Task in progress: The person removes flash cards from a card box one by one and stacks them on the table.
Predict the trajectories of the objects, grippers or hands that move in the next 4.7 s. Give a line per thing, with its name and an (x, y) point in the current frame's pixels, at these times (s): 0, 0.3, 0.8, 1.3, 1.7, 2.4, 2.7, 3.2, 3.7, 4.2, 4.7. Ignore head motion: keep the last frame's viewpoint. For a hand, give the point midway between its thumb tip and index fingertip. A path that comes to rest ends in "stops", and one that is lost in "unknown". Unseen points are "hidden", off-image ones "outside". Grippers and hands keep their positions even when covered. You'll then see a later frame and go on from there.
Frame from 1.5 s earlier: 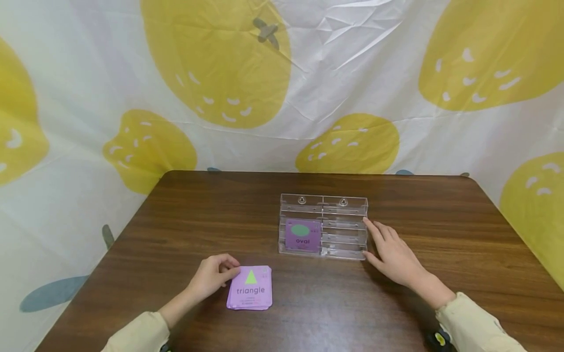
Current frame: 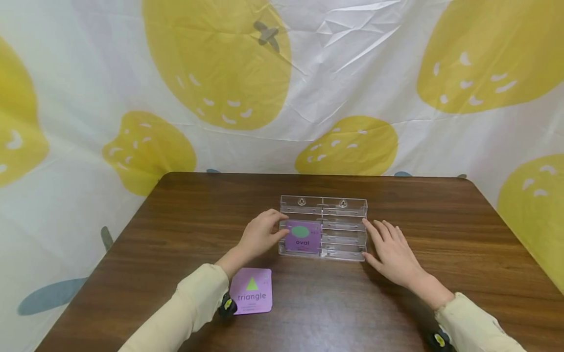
purple oval flash card: (302, 238) (303, 239) (304, 240) (304, 241) (301, 237) (296, 227) (295, 229) (274, 244) (257, 264) (249, 279) hidden
left hand: (292, 223) (294, 224) (297, 225) (298, 230) (294, 226) (289, 218) (287, 220) (269, 229) (253, 245) (246, 260) unknown

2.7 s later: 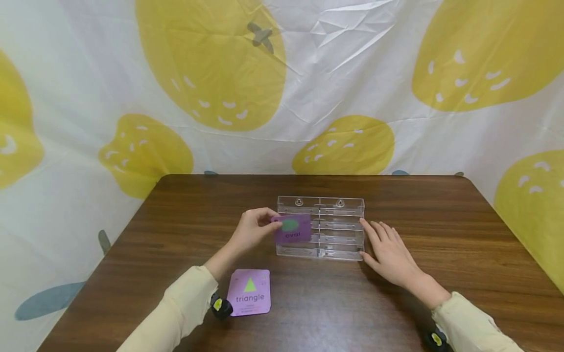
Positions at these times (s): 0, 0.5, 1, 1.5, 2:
purple oval flash card: (293, 230) (272, 245) (255, 265) (247, 280) hidden
left hand: (284, 220) (266, 230) (251, 246) (244, 261) unknown

